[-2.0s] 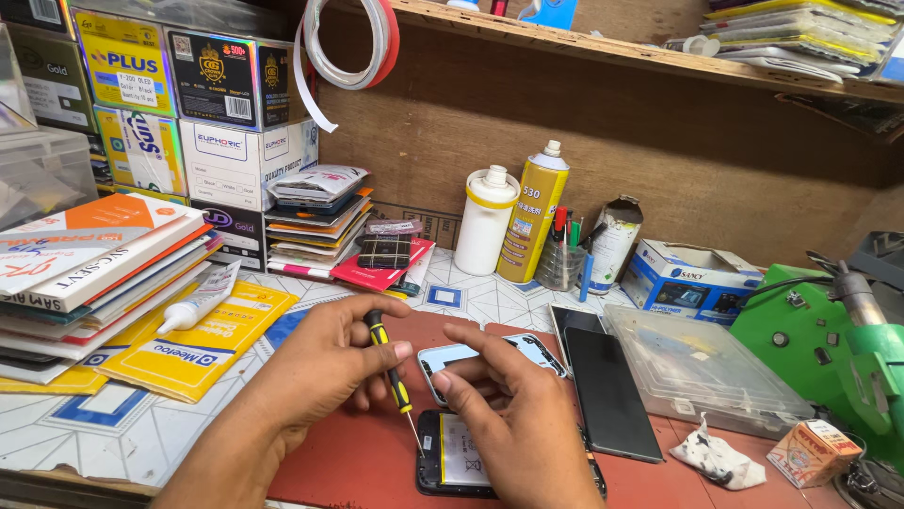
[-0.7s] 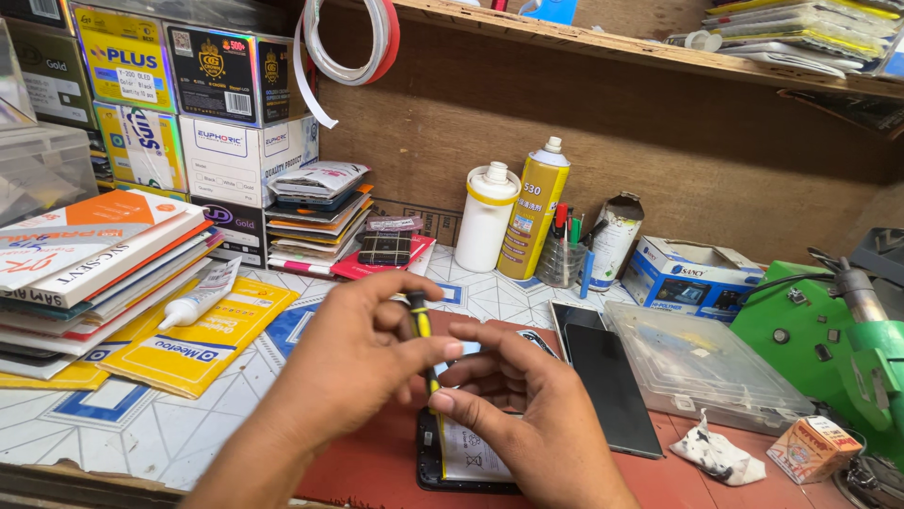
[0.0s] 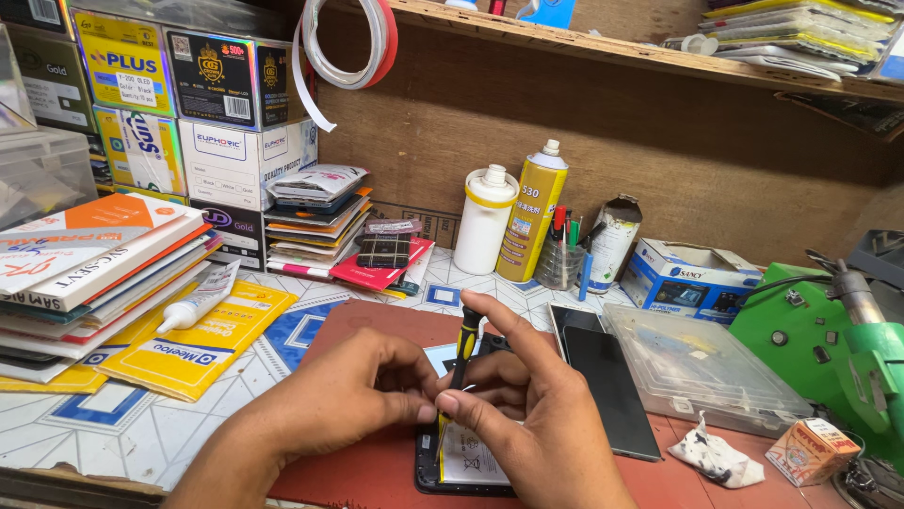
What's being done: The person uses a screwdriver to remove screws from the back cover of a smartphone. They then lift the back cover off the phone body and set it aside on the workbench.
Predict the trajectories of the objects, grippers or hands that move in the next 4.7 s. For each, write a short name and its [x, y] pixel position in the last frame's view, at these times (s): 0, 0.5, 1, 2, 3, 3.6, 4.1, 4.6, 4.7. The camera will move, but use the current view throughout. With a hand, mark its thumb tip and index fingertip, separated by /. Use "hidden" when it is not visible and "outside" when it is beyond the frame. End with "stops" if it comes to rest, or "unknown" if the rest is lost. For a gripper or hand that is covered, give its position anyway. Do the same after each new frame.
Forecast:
yellow and black screwdriver: [460, 359] [456, 371] [456, 384] [457, 386] [466, 383] [466, 386] [472, 373] [491, 367] [484, 373]
left hand: [427, 413]/[435, 405] [422, 466]/[425, 427] [417, 467]/[428, 424] [413, 467]/[431, 430] [408, 473]/[434, 433] [413, 450]/[434, 432] [416, 459]/[436, 432] [421, 475]/[435, 437] [423, 476]/[441, 436]
right hand: [446, 408]/[469, 293] [427, 402]/[452, 319] [445, 409]/[442, 322] [447, 387]/[448, 303] [452, 384]/[460, 292] [443, 382]/[455, 304] [464, 387]/[489, 278] [476, 378]/[502, 280] [467, 386]/[487, 300]

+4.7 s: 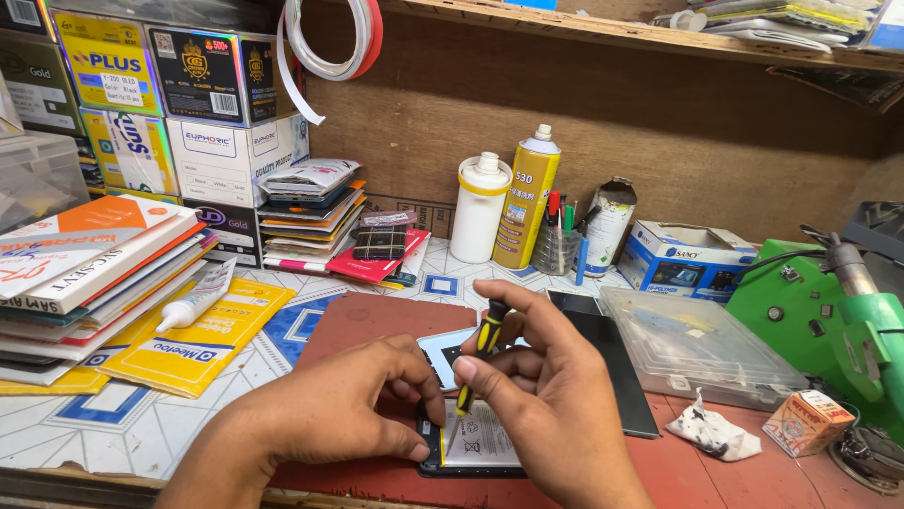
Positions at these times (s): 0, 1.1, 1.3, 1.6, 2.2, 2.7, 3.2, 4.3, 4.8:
yellow and black screwdriver: [479, 358] [508, 343] [508, 344] [502, 355] [498, 355] [489, 354] [486, 356] [448, 377] [446, 364]
opened smartphone body with exposed battery: [492, 438] [505, 436] [506, 437] [506, 442] [503, 443] [495, 445] [494, 444] [468, 446] [457, 444]
left hand: [423, 461]/[439, 422] [444, 457]/[470, 401] [419, 463]/[421, 441] [425, 455]/[427, 425] [429, 455]/[462, 401] [428, 464]/[465, 401] [419, 460]/[450, 408] [423, 457]/[434, 374] [421, 452]/[435, 368]
right hand: [462, 370]/[480, 285] [487, 349]/[519, 281] [491, 342]/[523, 275] [487, 350]/[513, 293] [480, 355]/[504, 297] [474, 359]/[496, 293] [472, 360]/[490, 294] [441, 392]/[440, 312] [435, 381]/[438, 305]

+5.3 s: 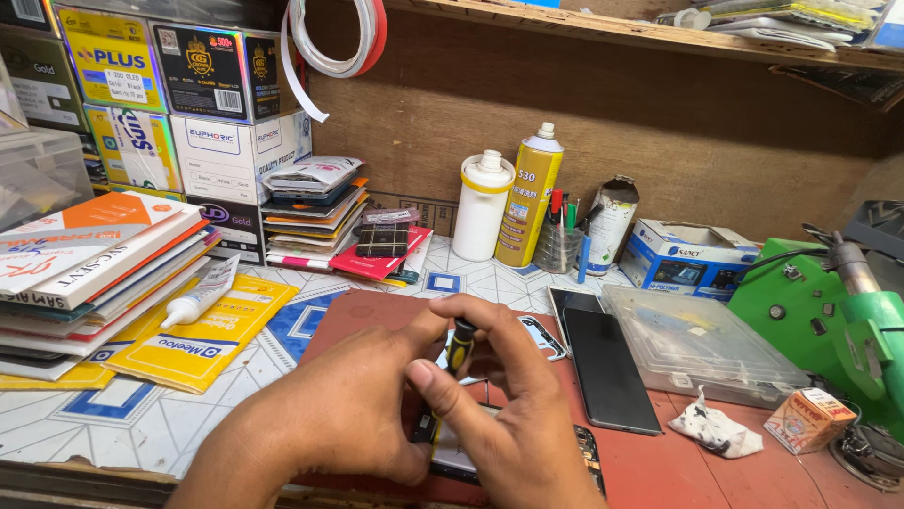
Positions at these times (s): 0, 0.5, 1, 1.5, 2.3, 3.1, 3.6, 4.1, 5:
opened smartphone body with exposed battery: [458, 447] [462, 446] [458, 449] [457, 449] [465, 448] [468, 447] [465, 447] [507, 463] [523, 461]
left hand: [422, 458]/[462, 341] [417, 457]/[431, 364] [413, 460]/[435, 364] [417, 439]/[451, 320] [407, 454]/[438, 353] [409, 462]/[451, 323] [418, 459]/[452, 346] [428, 463]/[459, 354] [439, 448]/[466, 364]
right hand: [422, 379]/[440, 308] [428, 382]/[431, 294] [437, 383]/[433, 293] [422, 376]/[435, 301] [428, 382]/[441, 304] [452, 377]/[459, 293] [449, 371]/[452, 294] [442, 370]/[451, 292] [425, 387]/[438, 303]

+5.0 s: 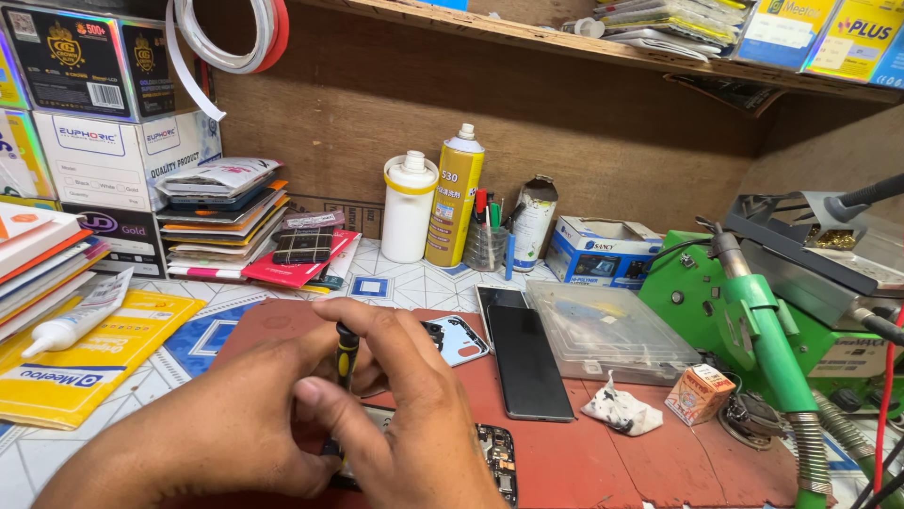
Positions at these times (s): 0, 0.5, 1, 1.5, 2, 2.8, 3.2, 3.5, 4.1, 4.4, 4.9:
opened smartphone body with exposed battery: [424, 455] [419, 453] [386, 461] [372, 461] [367, 453] [362, 451] [353, 454] [365, 449] [357, 457] [352, 456] [361, 458]
left hand: [336, 453]/[367, 363] [334, 467]/[357, 377] [305, 478]/[310, 392] [295, 493]/[309, 389] [311, 494]/[355, 385] [300, 483]/[339, 394] [305, 486]/[361, 388] [305, 467]/[351, 380] [324, 413]/[333, 392] [325, 406]/[336, 392] [321, 428]/[336, 403]
right hand: [311, 392]/[322, 303] [330, 381]/[326, 288] [333, 380]/[318, 294] [313, 375]/[323, 293] [327, 378]/[321, 290] [320, 388]/[321, 300] [306, 397]/[327, 293] [312, 382]/[325, 293] [307, 378]/[334, 310] [311, 368]/[322, 299] [335, 382]/[323, 292]

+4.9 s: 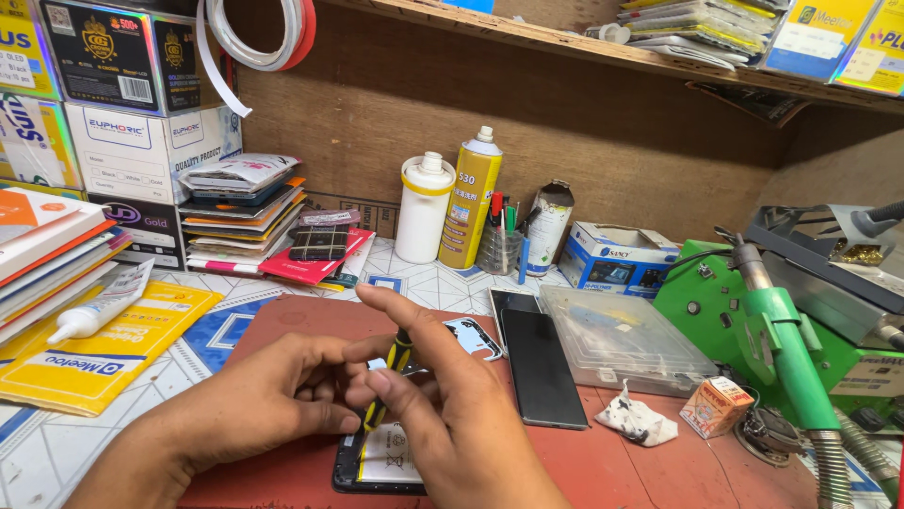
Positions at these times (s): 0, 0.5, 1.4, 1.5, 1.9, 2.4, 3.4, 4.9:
yellow and black screwdriver: [387, 378] [402, 358] [576, 310] [563, 311] [569, 334] [594, 326] [553, 325] [538, 333]
opened smartphone body with exposed battery: [393, 457] [397, 452] [443, 443] [443, 441] [441, 431] [443, 409] stops
light blue phone back cover: [460, 342] [460, 342] [460, 342] [460, 342] [460, 342] [460, 342] [434, 352] [411, 366]
black plastic motherboard cover: [439, 340] [439, 340] [439, 340] [439, 340] [439, 340] [439, 340] [439, 340] [418, 364]
left hand: [354, 426]/[369, 401] [355, 441]/[377, 404] [364, 444]/[376, 417] [365, 436]/[369, 410] [358, 448]/[366, 420] [486, 454]/[512, 438] [427, 373]/[411, 319] [386, 392]/[438, 333]
right hand: [376, 382]/[366, 294] [391, 357]/[398, 295] [568, 294]/[603, 247] [559, 297]/[591, 247] [560, 314]/[589, 271] [595, 300]/[628, 267] [551, 303]/[585, 266] [533, 307]/[562, 277]

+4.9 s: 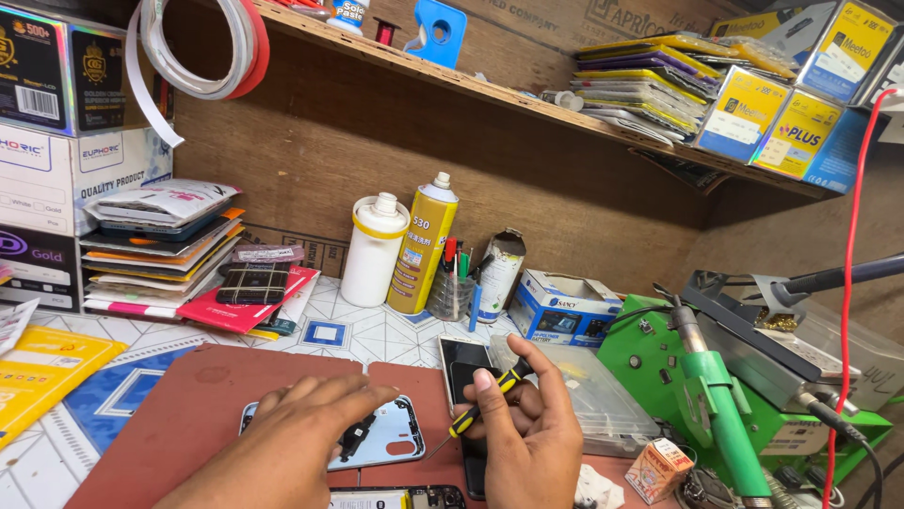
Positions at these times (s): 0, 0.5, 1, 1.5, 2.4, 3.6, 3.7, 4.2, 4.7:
yellow and black screwdriver: [487, 399] [488, 401] [512, 399] [469, 403] [530, 409] [442, 434] stops
light blue phone back cover: [346, 433] [357, 432] [357, 432] [357, 432] [338, 425] [301, 412] stops
black plastic motherboard cover: [355, 433] [355, 421] [365, 390] [410, 438] [468, 440] [391, 488] [396, 487] [391, 489] [394, 479]
left hand: [315, 463]/[379, 392] [334, 448]/[381, 383] [350, 398]/[369, 339] [403, 438]/[406, 410] [326, 495]/[363, 435] [381, 439]/[392, 422] [389, 451]/[400, 428] [384, 473]/[401, 436] [382, 468]/[402, 437]
right hand: [483, 371]/[514, 337] [485, 378]/[513, 333] [519, 377]/[547, 338] [422, 420]/[461, 327] [473, 395]/[510, 341] [416, 452]/[411, 422] [414, 448]/[414, 422] [410, 464]/[411, 438] [406, 477]/[407, 428]

